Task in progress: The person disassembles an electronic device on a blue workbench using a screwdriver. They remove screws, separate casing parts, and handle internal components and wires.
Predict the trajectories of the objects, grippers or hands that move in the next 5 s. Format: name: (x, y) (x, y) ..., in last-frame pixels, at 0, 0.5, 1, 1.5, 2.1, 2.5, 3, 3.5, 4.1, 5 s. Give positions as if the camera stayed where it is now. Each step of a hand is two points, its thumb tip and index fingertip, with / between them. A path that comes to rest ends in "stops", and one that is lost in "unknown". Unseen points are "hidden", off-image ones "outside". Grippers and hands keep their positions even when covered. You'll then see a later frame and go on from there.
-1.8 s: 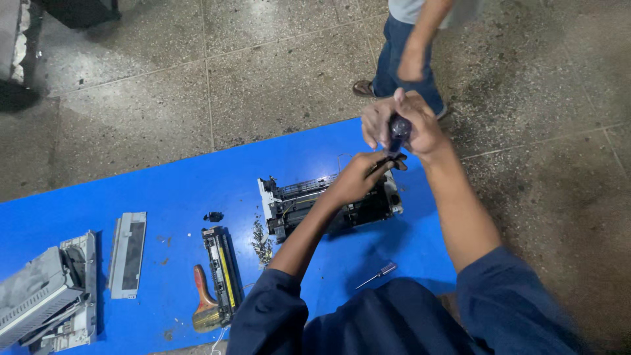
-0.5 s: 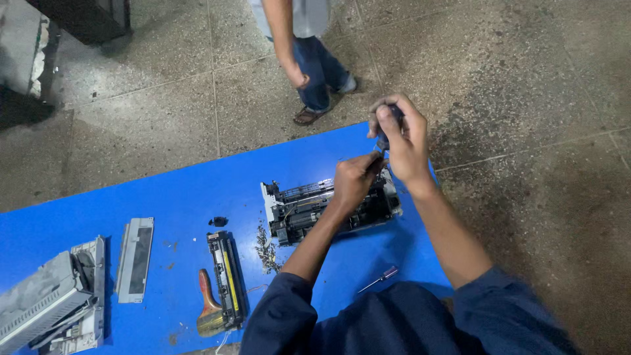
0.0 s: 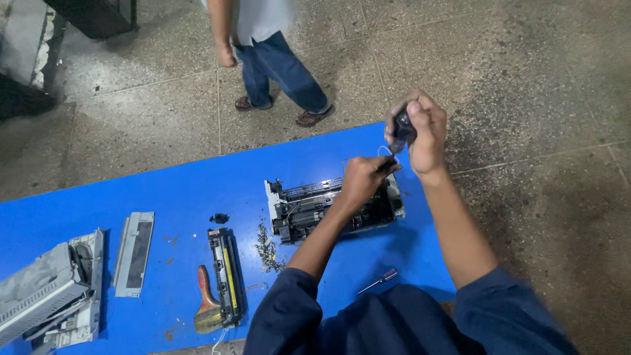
large black-handled screwdriver: (399, 138) (399, 138) (409, 139) (490, 180) (435, 197) (367, 190) (245, 155) (240, 149) (230, 166) (233, 161)
left hand: (399, 167)/(392, 163) (396, 168)/(394, 163) (380, 179)/(366, 165) (380, 188)/(380, 183) (335, 282)/(333, 279) (306, 248)/(301, 254) (260, 174)/(298, 177) (260, 175)/(296, 175) (266, 181)/(271, 161) (225, 138)/(218, 137)
right hand: (413, 104)/(399, 114) (396, 107)/(397, 111) (407, 111)/(410, 113) (496, 156)/(496, 162) (476, 193)/(450, 176) (389, 190)/(373, 169) (243, 131)/(245, 132) (238, 120)/(241, 122) (231, 152)/(230, 148) (266, 151)/(266, 161)

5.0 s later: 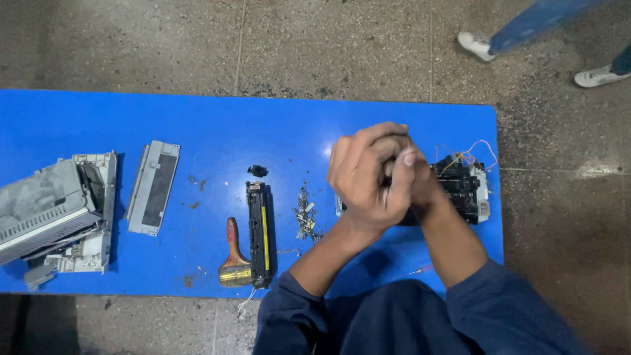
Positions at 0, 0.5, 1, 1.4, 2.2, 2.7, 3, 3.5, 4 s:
large black-handled screwdriver: (398, 173) (398, 169) (401, 166) (402, 164) (403, 174) (406, 164) (407, 178) (403, 167) (417, 150)
left hand: (411, 149)/(402, 145) (436, 167)/(436, 164) (446, 198)/(427, 176) (377, 179)/(381, 170) (384, 184)/(380, 175) (382, 189)/(389, 180) (384, 182)/(383, 172) (380, 188)/(379, 178) (396, 186)/(396, 177)
right hand: (397, 153)/(383, 161) (406, 166)/(393, 166) (401, 185)/(392, 189) (415, 130)/(403, 126) (430, 158)/(394, 153) (407, 116)/(402, 173) (429, 156)/(399, 154) (400, 111)/(373, 149) (459, 112)/(396, 146)

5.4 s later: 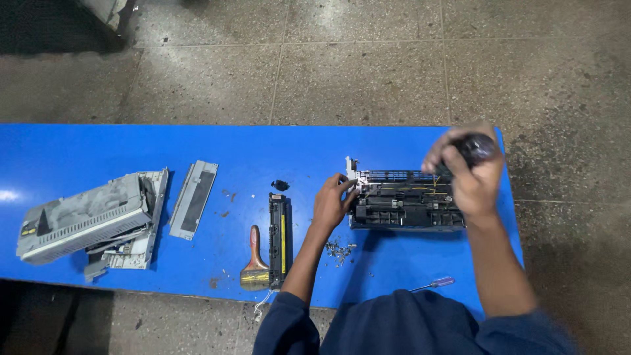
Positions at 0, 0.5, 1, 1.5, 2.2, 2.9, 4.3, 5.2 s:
large black-handled screwdriver: (463, 156) (451, 278) (378, 274) (501, 272) (455, 293) (436, 254) (445, 249) (445, 249)
pile of small screws: (336, 249) (336, 249) (336, 249) (336, 249) (316, 225) hidden (299, 219) (299, 219)
left hand: (357, 193)/(354, 184) (348, 186)/(345, 185) (341, 275)/(339, 270) (413, 291)/(417, 263) (334, 232)/(320, 209) (316, 200)/(313, 183) (373, 231)/(398, 176) (372, 232)/(399, 175)
right hand: (445, 152)/(453, 141) (431, 291)/(423, 283) (367, 298)/(355, 290) (492, 281)/(489, 262) (455, 305)/(442, 284) (427, 278)/(413, 271) (447, 232)/(427, 168) (451, 230)/(429, 167)

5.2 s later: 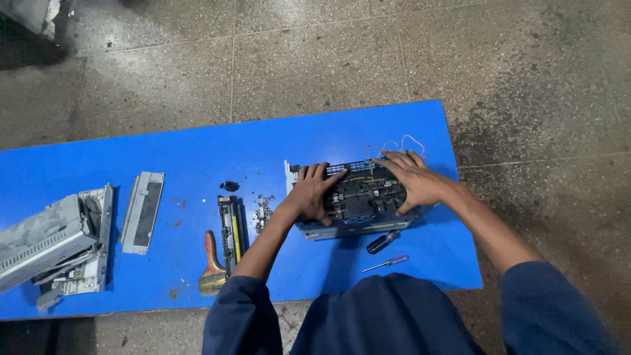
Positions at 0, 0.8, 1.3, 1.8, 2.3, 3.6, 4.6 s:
large black-handled screwdriver: (390, 237) (382, 244) (435, 271) (391, 295) (396, 289) (420, 307) (387, 306)
black printer chassis with wires: (357, 197) (357, 194) (356, 197) (350, 192) (351, 189) (348, 186) (344, 188)
left hand: (326, 228)/(346, 168) (324, 221)/(340, 168) (332, 222)/(344, 169) (360, 229)/(363, 176) (369, 209)/(366, 168) (373, 216)/(363, 170) (370, 218)/(361, 174)
right hand: (401, 217)/(374, 157) (362, 260)/(373, 241) (427, 281)/(446, 267) (393, 321)/(401, 298) (396, 308)/(404, 287) (427, 331)/(436, 307) (398, 327)/(396, 301)

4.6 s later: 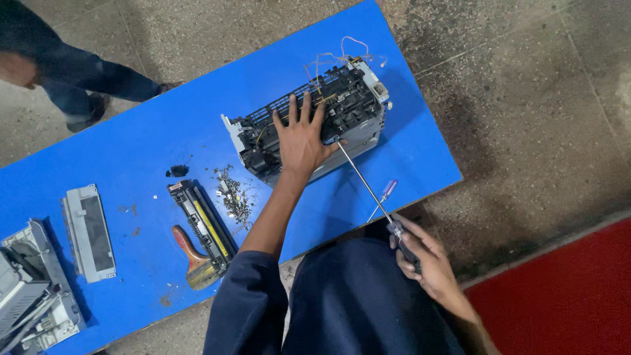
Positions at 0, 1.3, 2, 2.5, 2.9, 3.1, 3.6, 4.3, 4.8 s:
large black-handled screwdriver: (390, 221) (391, 218) (388, 211) (381, 202) (384, 217) (387, 200) (393, 208) (405, 194) (414, 193)
left hand: (346, 145)/(321, 102) (343, 155)/(322, 107) (333, 110)/(308, 89) (334, 109)/(307, 88) (337, 138)/(315, 116) (365, 180)/(355, 172) (369, 165)/(375, 166) (375, 156)/(378, 160) (382, 150)/(385, 153)
right hand: (407, 237)/(397, 215) (412, 231)/(396, 225) (404, 236)/(406, 213) (385, 227)/(388, 205) (383, 216)/(371, 208) (395, 210)/(393, 195) (400, 235)/(402, 209) (424, 221)/(416, 202) (426, 215)/(425, 192)

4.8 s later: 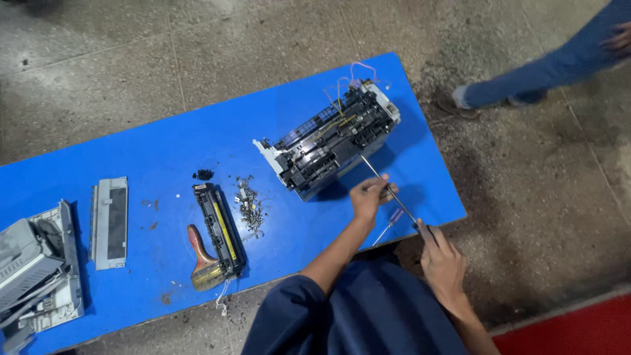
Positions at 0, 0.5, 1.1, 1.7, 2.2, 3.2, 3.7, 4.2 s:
large black-handled screwdriver: (410, 216) (408, 213) (388, 228) (382, 230) (384, 229) (387, 226) (386, 213) (380, 219)
left hand: (385, 174)/(388, 178) (365, 165)/(369, 156) (341, 175)/(352, 174) (338, 168)/(348, 171) (341, 167)/(350, 171) (323, 120)/(312, 107) stops
right hand: (419, 237)/(420, 215) (430, 240)/(418, 223) (403, 253)/(400, 232) (395, 250)/(392, 229) (405, 242)/(388, 237) (400, 237)/(386, 220) (390, 232)/(395, 206) (391, 228)/(376, 213)

